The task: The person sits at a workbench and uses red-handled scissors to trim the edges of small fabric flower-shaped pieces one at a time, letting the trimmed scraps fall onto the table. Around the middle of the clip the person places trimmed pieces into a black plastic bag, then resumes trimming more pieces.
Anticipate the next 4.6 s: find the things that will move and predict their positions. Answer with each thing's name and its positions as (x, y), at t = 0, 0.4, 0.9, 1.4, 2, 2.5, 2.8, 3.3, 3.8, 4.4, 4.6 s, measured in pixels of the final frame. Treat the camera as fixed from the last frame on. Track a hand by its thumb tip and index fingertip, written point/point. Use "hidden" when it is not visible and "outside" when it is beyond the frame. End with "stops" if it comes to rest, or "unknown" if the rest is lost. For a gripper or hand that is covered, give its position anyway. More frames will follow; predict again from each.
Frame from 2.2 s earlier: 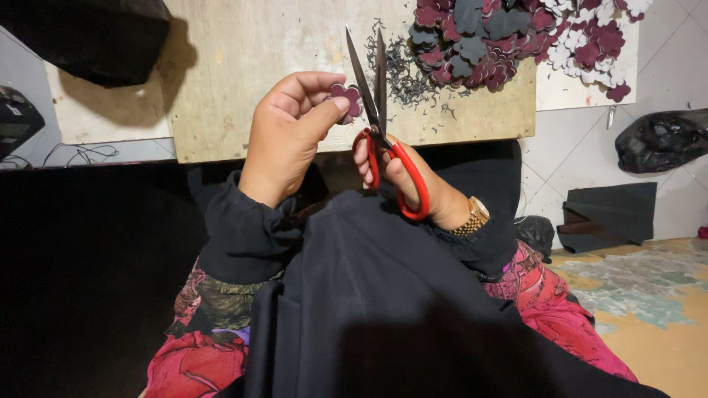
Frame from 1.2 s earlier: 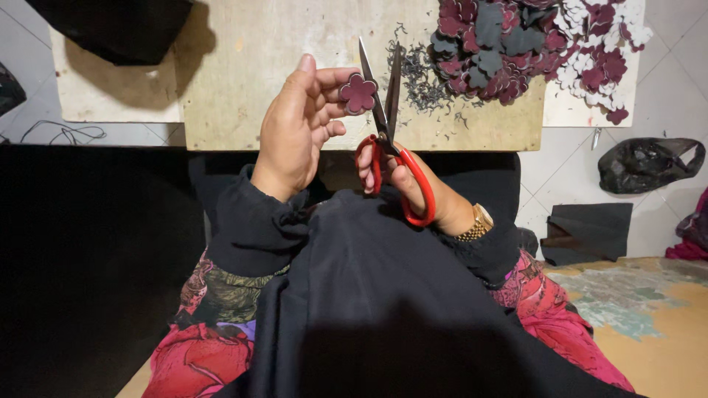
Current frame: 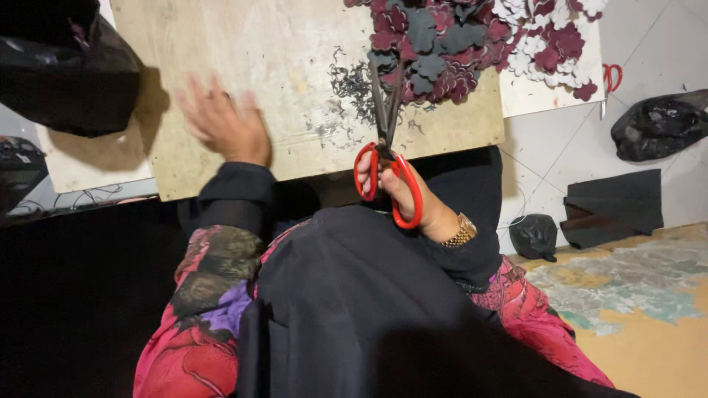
large red-handled scissors: (385, 149) (421, 146) (411, 146) (441, 68) (380, 153) (379, 160) (381, 159) (379, 157) (378, 164) stops
maroon fabric flower: hidden hidden (378, 43) (381, 93) (343, 104) (359, 111) (361, 113) (360, 113) (360, 128) (364, 140) (363, 146)
left hand: (250, 86)/(217, 58) (387, 27)/(368, 19) (378, 42)/(366, 37) (366, 97)/(368, 79) (330, 111)/(326, 101) (352, 122)/(340, 110) (354, 122)/(345, 111) (354, 120)/(343, 111) (354, 134)/(350, 120) (361, 142)/(356, 135) (359, 143)/(356, 143)
right hand: (386, 175)/(364, 171) (420, 168)/(392, 164) (409, 168)/(385, 166) (389, 102)/(394, 100) (360, 193)/(358, 162) (377, 210)/(357, 171) (382, 208)/(361, 174) (386, 202)/(363, 176) (386, 211)/(350, 166) (391, 214)/(357, 180) (389, 219)/(357, 185)

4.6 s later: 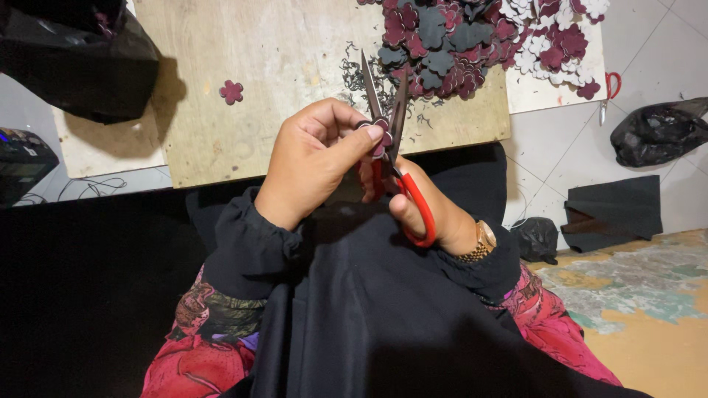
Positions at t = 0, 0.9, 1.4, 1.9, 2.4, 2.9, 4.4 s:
maroon fabric flower: (374, 136) (374, 140) (369, 134) (368, 134) (364, 135) (358, 131) (355, 113)
left hand: (371, 132)/(367, 133) (370, 132)/(366, 134) (368, 128)/(365, 122) (366, 129)/(365, 121) (362, 130)/(361, 126) (357, 125)/(357, 119) (353, 114)/(352, 107)
right hand: (399, 206)/(365, 177) (399, 199)/(363, 178) (397, 198)/(371, 183) (399, 198)/(374, 186) (397, 197)/(370, 183) (392, 195)/(376, 191) (389, 194)/(369, 181)

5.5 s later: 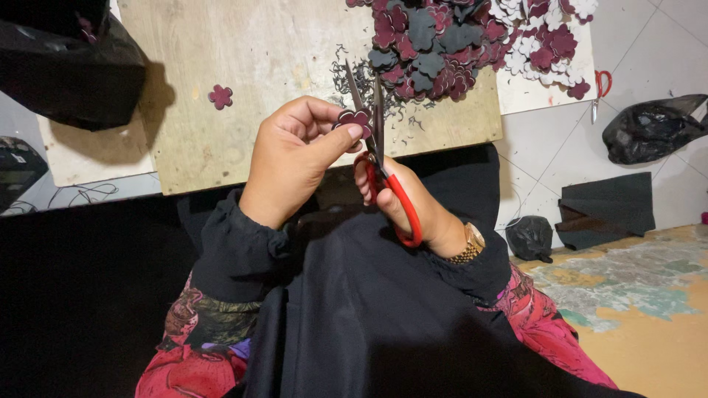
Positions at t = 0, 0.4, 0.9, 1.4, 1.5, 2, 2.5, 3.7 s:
left hand: (352, 129)/(348, 120) (348, 127)/(346, 116) (347, 128)/(340, 104) (346, 130)/(334, 98) (348, 132)/(337, 101) (351, 137)/(340, 108) (350, 136)/(338, 107) (355, 142)/(343, 119)

